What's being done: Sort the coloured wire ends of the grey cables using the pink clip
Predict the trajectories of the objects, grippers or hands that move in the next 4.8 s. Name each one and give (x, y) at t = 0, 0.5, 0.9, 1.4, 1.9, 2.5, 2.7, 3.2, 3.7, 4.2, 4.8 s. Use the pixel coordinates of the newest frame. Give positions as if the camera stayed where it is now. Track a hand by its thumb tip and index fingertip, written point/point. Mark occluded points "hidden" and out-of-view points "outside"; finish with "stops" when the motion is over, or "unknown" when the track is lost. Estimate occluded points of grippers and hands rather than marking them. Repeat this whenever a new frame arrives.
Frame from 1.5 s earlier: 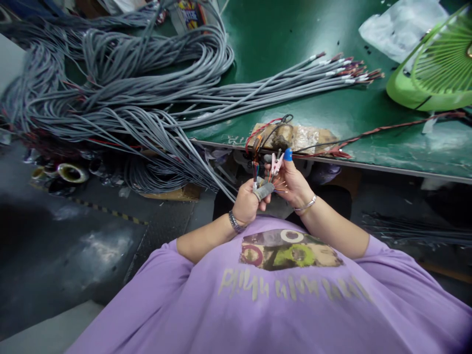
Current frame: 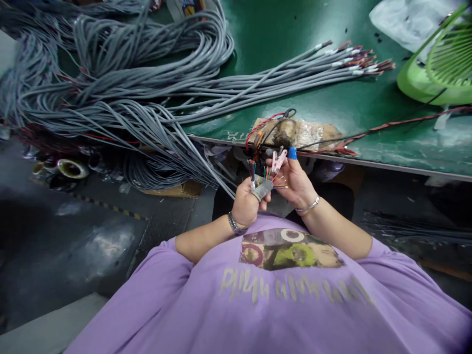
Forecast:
grey cable with coloured wire ends: (258, 184) (256, 184) (258, 183) (257, 185) (265, 198) (262, 192) (260, 192) (250, 185) (256, 188) (258, 187) (260, 181)
left hand: (272, 181)/(265, 188) (267, 182)/(262, 187) (270, 180)/(265, 185) (269, 185)/(263, 188) (284, 202)/(272, 202) (277, 192)/(267, 199) (275, 193)/(266, 199) (263, 183)/(258, 189) (271, 188)/(263, 193) (275, 189)/(265, 195) (277, 180)/(268, 188)
right hand: (290, 142)/(274, 155) (282, 148)/(273, 157) (288, 140)/(269, 158) (297, 145)/(272, 166) (272, 192)/(274, 190) (274, 192)/(276, 189) (272, 187)/(275, 187) (267, 191)/(270, 188) (269, 183)/(272, 184) (295, 147)/(278, 167) (287, 138)/(275, 156)

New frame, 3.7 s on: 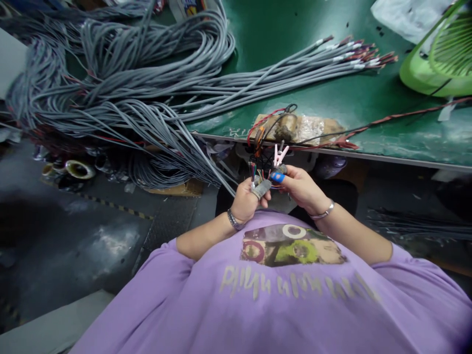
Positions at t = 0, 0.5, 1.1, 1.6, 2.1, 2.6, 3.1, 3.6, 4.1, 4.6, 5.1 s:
left hand: (273, 181)/(265, 188) (276, 182)/(267, 189) (278, 174)/(270, 182) (278, 179)/(270, 187) (275, 172)/(267, 179) (274, 174)/(267, 182) (280, 189)/(270, 194) (272, 179)/(264, 187) (274, 181)/(267, 190) (267, 178)/(261, 187) (277, 185)/(268, 194)
right hand: (270, 176)/(274, 178) (296, 141)/(279, 162) (288, 132)/(277, 150) (297, 133)/(275, 152) (286, 135)/(273, 153) (292, 136)/(275, 156) (271, 179)/(273, 181) (273, 181)/(275, 179) (271, 178)/(275, 181) (284, 171)/(282, 181) (275, 176)/(278, 180)

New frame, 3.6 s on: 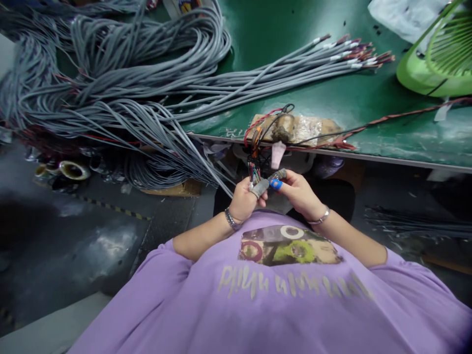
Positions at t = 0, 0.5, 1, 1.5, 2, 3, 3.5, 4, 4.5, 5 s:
right hand: (271, 183)/(273, 181) (269, 180)/(273, 183) (282, 173)/(280, 182) (272, 178)/(276, 181) (270, 185)/(275, 185) (284, 148)/(274, 164) (290, 135)/(271, 155) (294, 133)/(269, 153) (282, 143)/(273, 156) (287, 133)/(272, 154)

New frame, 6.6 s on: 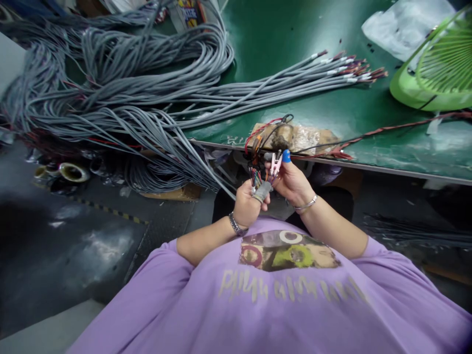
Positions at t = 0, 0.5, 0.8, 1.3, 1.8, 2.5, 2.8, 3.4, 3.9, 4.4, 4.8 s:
grey cable with coloured wire ends: (259, 185) (255, 188) (258, 184) (258, 184) (255, 186) (256, 184) (258, 185) (251, 186) (255, 184) (256, 183) (248, 188)
left hand: (270, 183)/(266, 188) (265, 187)/(262, 191) (269, 183)/(264, 188) (269, 183)/(264, 187) (267, 186)/(262, 189) (267, 186)/(261, 189) (268, 186)/(263, 191) (262, 183)/(259, 190) (268, 181)/(262, 187) (269, 181)/(263, 187) (260, 186)/(256, 193)
right hand: (283, 145)/(271, 159) (285, 146)/(272, 160) (286, 152)/(278, 166) (285, 144)/(274, 160) (293, 144)/(272, 162) (284, 144)/(272, 159) (285, 144)/(273, 159) (285, 145)/(273, 161) (282, 148)/(272, 161) (283, 149)/(272, 161) (289, 151)/(276, 168)

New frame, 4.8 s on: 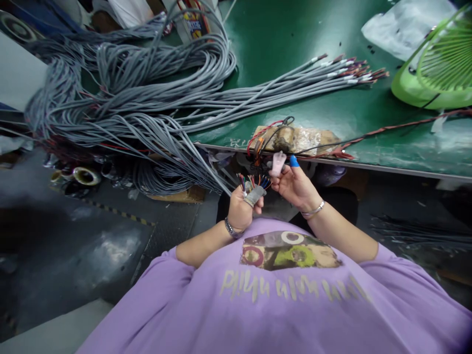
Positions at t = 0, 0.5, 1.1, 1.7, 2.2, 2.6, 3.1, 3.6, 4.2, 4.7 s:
grey cable with coloured wire ends: (251, 189) (251, 191) (259, 190) (266, 200) (260, 193) stops
left hand: (262, 187)/(259, 194) (263, 189)/(259, 195) (271, 187)/(273, 183) (279, 206)/(271, 198) (268, 192)/(264, 198) (270, 195)/(264, 199) (268, 193)/(265, 201) (266, 192)/(262, 199) stops
right hand: (290, 152)/(278, 169) (279, 174)/(274, 179) (288, 182)/(288, 181) (271, 197)/(276, 193) (269, 196)/(274, 195) (263, 193)/(267, 187) (263, 188)/(268, 188) stops

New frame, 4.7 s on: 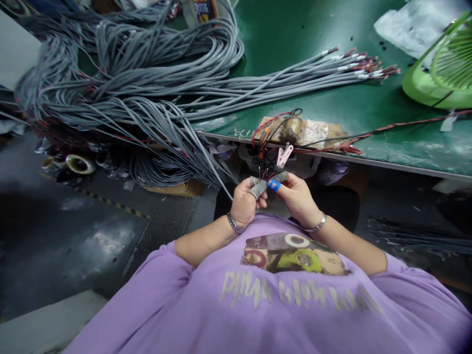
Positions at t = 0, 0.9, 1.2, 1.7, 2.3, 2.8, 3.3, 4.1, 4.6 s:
grey cable with coloured wire ends: (260, 186) (268, 183) stops
left hand: (268, 181)/(262, 190) (280, 180)/(270, 187) (282, 178)/(272, 187) (282, 180)/(271, 188) (285, 180)/(275, 188) (280, 184)/(271, 191) (280, 177)/(273, 183) (280, 178)/(271, 185) (280, 178)/(270, 186)
right hand: (267, 183)/(272, 184) (297, 140)/(275, 157) (293, 137)/(281, 155) (293, 136)/(281, 154) (295, 136)/(280, 153) (287, 150)/(280, 160) (291, 139)/(276, 158) (294, 137)/(277, 155) (287, 144)/(279, 156)

